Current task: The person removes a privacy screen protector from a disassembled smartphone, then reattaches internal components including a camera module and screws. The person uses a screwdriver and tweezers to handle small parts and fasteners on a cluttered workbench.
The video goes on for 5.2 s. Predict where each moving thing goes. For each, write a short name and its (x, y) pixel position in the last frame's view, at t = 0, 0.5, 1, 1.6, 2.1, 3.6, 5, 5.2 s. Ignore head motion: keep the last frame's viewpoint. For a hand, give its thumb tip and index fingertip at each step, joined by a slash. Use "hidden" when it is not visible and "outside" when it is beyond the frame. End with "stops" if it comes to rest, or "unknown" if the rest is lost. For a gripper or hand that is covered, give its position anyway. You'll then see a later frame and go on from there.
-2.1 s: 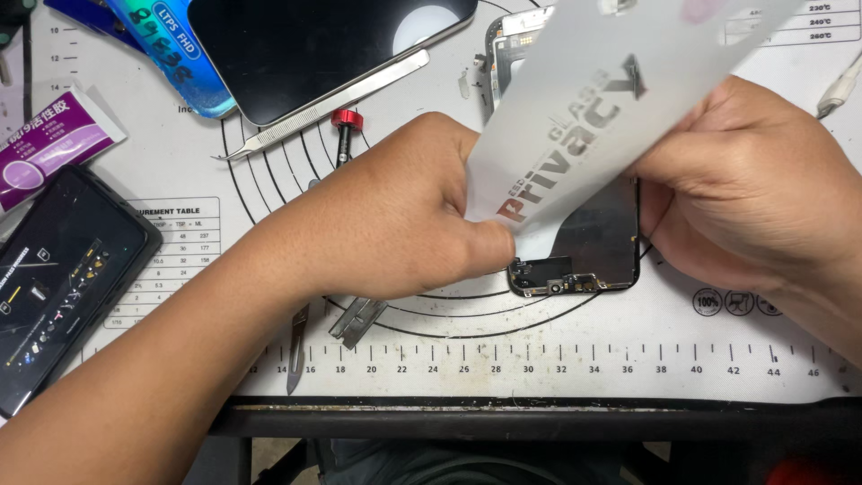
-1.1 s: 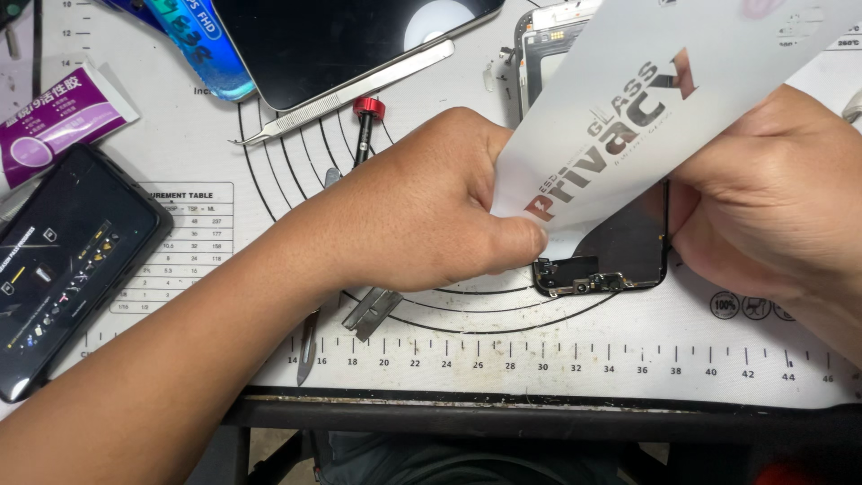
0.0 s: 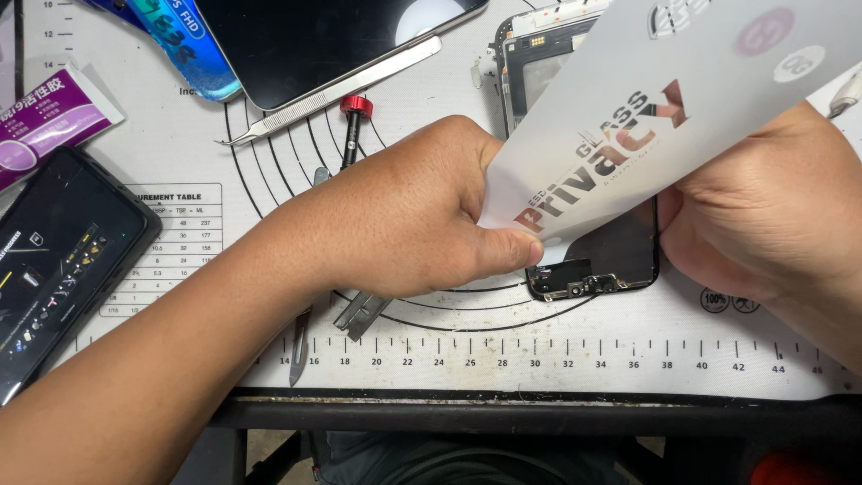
translucent Privacy Glass plastic sheet: (646, 110) (648, 107) (647, 108) (603, 105) (613, 105) (659, 123) (607, 114) (623, 122)
detached smartphone display assembly: (613, 245) (619, 244) (616, 253) (616, 236) (619, 235) (554, 97) (615, 238) (617, 241)
left hand: (535, 258)/(523, 235) (536, 256)/(525, 237) (547, 261)/(519, 246) (536, 257)/(519, 246) (536, 260)/(524, 246) (565, 268)/(550, 253) (540, 266)/(509, 261) (547, 268)/(505, 266)
right hand: (631, 116)/(593, 96) (629, 126)/(582, 116) (629, 128)/(585, 115) (615, 125)/(581, 106) (623, 130)/(597, 95) (633, 134)/(597, 95) (620, 122)/(593, 99) (615, 139)/(574, 115)

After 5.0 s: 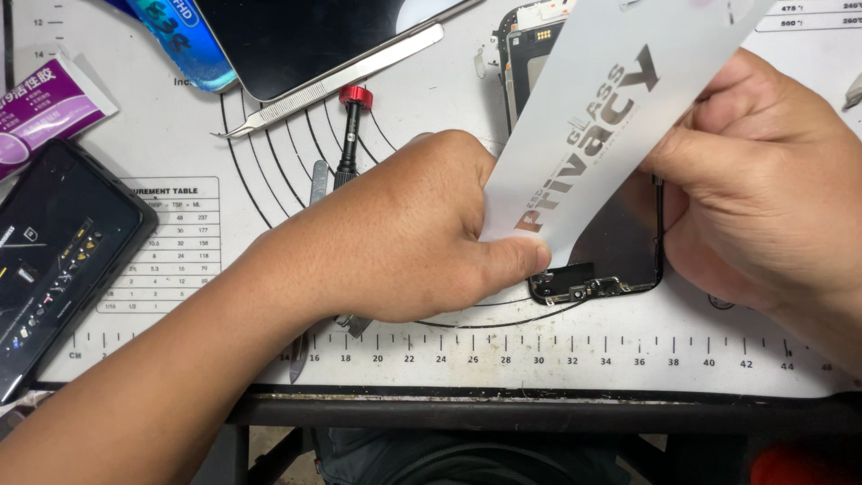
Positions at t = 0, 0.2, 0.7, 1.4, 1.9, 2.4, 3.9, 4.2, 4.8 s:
translucent Privacy Glass plastic sheet: (613, 105) (629, 113) (653, 118) (691, 144) (697, 156) (694, 160) (706, 162) (706, 156) (709, 153)
detached smartphone display assembly: (620, 232) (621, 235) (560, 93) (581, 112) (584, 135) (580, 142) stops
left hand: (544, 261)/(512, 256) (550, 262)/(508, 261) (561, 261)/(518, 270) (550, 273)/(533, 281) (565, 272)/(542, 278) (578, 287)/(552, 298) (562, 277)/(551, 289) (549, 288)/(543, 289) (549, 286)/(541, 292)
right hand: (626, 113)/(599, 90) (620, 131)/(579, 106) (625, 134)/(594, 122) (639, 132)/(612, 102) (612, 128)/(596, 78) (604, 126)/(597, 81) (609, 129)/(582, 70) stops

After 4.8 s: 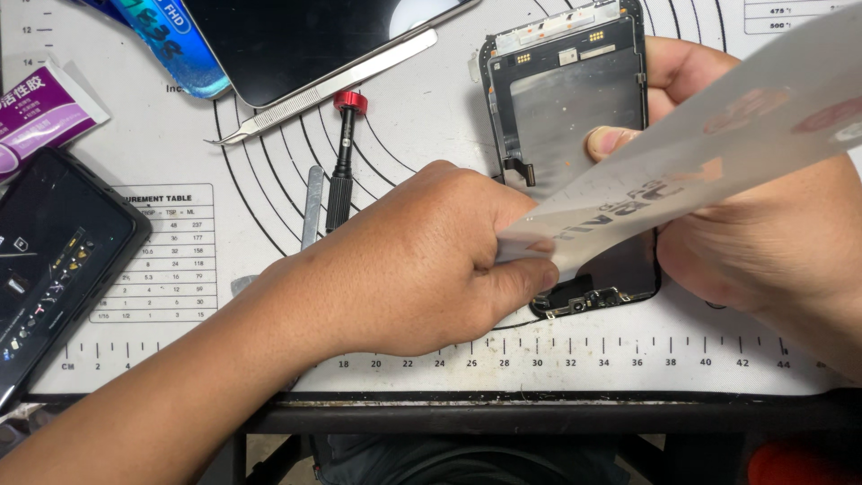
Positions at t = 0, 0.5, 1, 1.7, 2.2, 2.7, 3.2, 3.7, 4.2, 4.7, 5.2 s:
translucent Privacy Glass plastic sheet: (700, 155) (700, 159) (697, 156) (701, 166) (702, 174) (702, 179) (698, 169) (695, 160) (692, 159) (707, 184) (704, 202)
detached smartphone display assembly: (568, 145) (566, 149) (568, 153) (567, 157) (567, 160) (572, 159) (569, 158) (571, 152) (575, 157) (576, 159) (566, 169)
left hand: (545, 288)/(537, 293) (543, 296)/(542, 290) (547, 296)/(539, 293) (567, 288)/(560, 289) (553, 305)/(535, 299) (547, 302)/(543, 297) (538, 301)/(538, 295) (534, 300)/(541, 295) (547, 299)/(542, 297) (565, 290)/(552, 303) (593, 297)/(560, 317)
right hand: (606, 135)/(580, 70) (610, 136)/(581, 74) (599, 140)/(562, 74) (602, 133)/(571, 73) (608, 139)/(573, 69) (612, 135)/(582, 61) (606, 137)/(570, 68) (609, 133)/(583, 72) (611, 124)/(585, 69) (614, 120)/(570, 63) (598, 140)/(559, 79)

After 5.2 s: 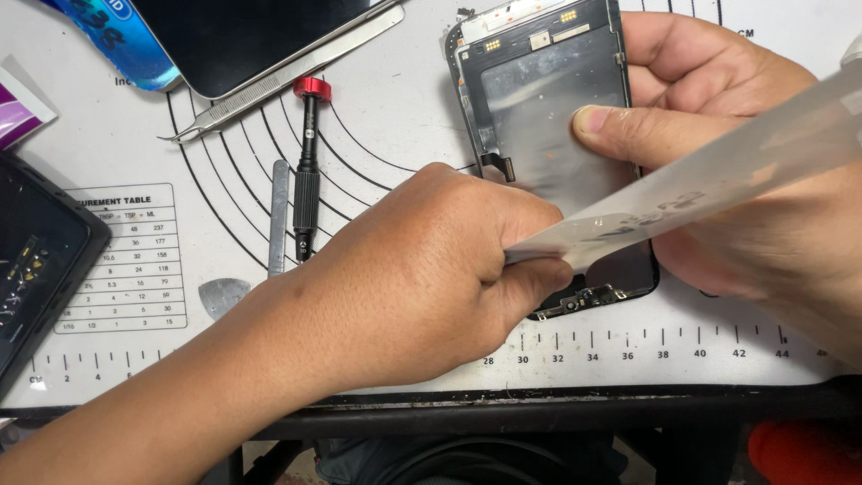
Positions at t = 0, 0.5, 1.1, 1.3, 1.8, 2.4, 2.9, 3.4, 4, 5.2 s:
translucent Privacy Glass plastic sheet: (700, 182) (707, 210) (706, 225) (704, 221) (697, 189) (692, 169) (679, 174) (701, 150) (715, 132) (715, 207)
left hand: (585, 286)/(551, 308) (577, 286)/(553, 302) (541, 279)/(488, 312) (543, 294)/(511, 314) (532, 292)/(507, 308) (549, 290)/(526, 303) (539, 295)/(505, 307) (568, 289)/(544, 304) (564, 300)/(550, 296) (541, 297)/(524, 310)
right hand: (587, 119)/(544, 54) (580, 123)/(534, 58) (591, 109)/(549, 42) (602, 108)/(559, 44) (606, 106)/(560, 38) (597, 111)/(554, 39) (580, 111)/(536, 49) (579, 126)/(531, 59) (582, 123)/(538, 50) (595, 108)/(550, 42)

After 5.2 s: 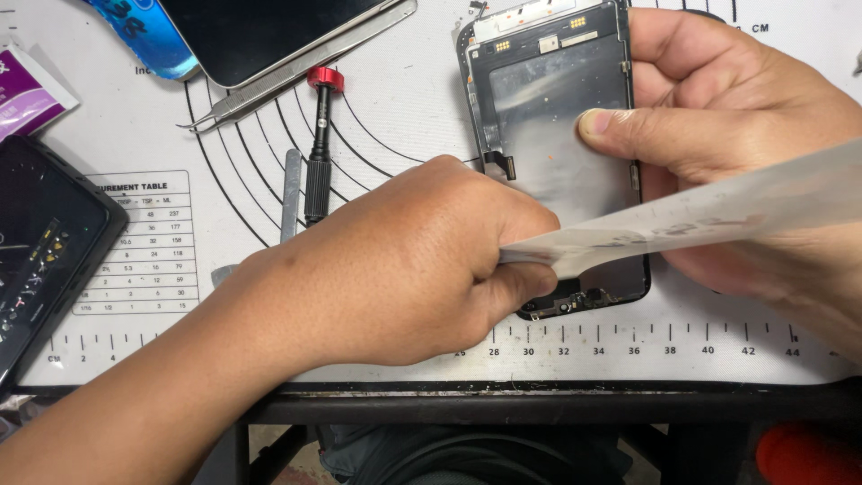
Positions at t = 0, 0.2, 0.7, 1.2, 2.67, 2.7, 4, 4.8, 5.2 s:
translucent Privacy Glass plastic sheet: (700, 216) (706, 223) (706, 212) (698, 200) (662, 121) (660, 121) (679, 171) (677, 173) (662, 135)
detached smartphone display assembly: (558, 155) (563, 153) (565, 153) (562, 152) (538, 123) (537, 123) (550, 139) (549, 141) (543, 128)
left hand: (537, 297)/(519, 309) (556, 295)/(530, 307) (547, 296)/(525, 310) (537, 292)/(531, 292) (552, 264)/(547, 240) (555, 263)/(548, 240) (551, 276)/(531, 276) (541, 278)/(525, 277) (532, 279)/(516, 249)
right hand: (592, 120)/(552, 56) (600, 117)/(556, 50) (596, 117)/(551, 55) (602, 121)/(557, 54) (557, 117)/(530, 73) (555, 117)/(528, 77) (571, 109)/(537, 72) (576, 113)/(533, 71) (574, 114)/(540, 91)

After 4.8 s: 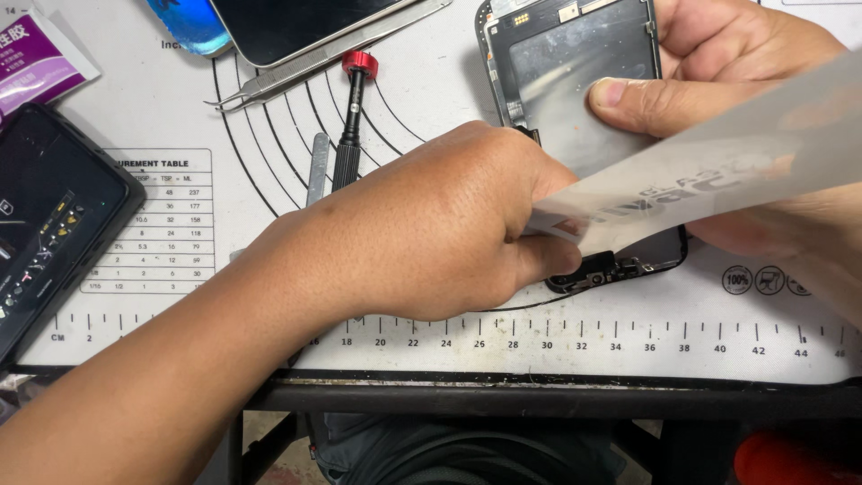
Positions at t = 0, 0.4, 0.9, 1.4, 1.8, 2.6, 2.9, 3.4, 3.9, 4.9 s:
translucent Privacy Glass plastic sheet: (714, 164) (700, 124) (630, 77) (561, 113) (569, 81) (542, 74) (531, 94) (563, 123) (574, 101) (581, 95)
detached smartphone display assembly: (579, 128) (573, 114) (628, 203) (550, 18) (602, 182) (592, 193) (588, 194) (594, 186) (603, 173) (600, 207)
red squeeze bottle with white nozzle: hidden hidden outside outside outside (490, 184) (302, 178) outside outside outside
left hand: (563, 271)/(546, 270) (554, 271)/(537, 241) (561, 279)/(521, 187) (106, 215)/(88, 218) outside (483, 304)/(485, 255) (223, 235)/(194, 155) outside outside (518, 231)/(538, 181)
right hand: (609, 98)/(566, 53) (607, 99)/(573, 74) (626, 79)/(590, 69) (502, 18)/(468, 6) (604, 61)/(560, 42) (560, 78)/(522, 55) (566, 90)/(529, 70) (525, 43)/(490, 20) (581, 34)/(553, 14) (587, 102)/(548, 95)

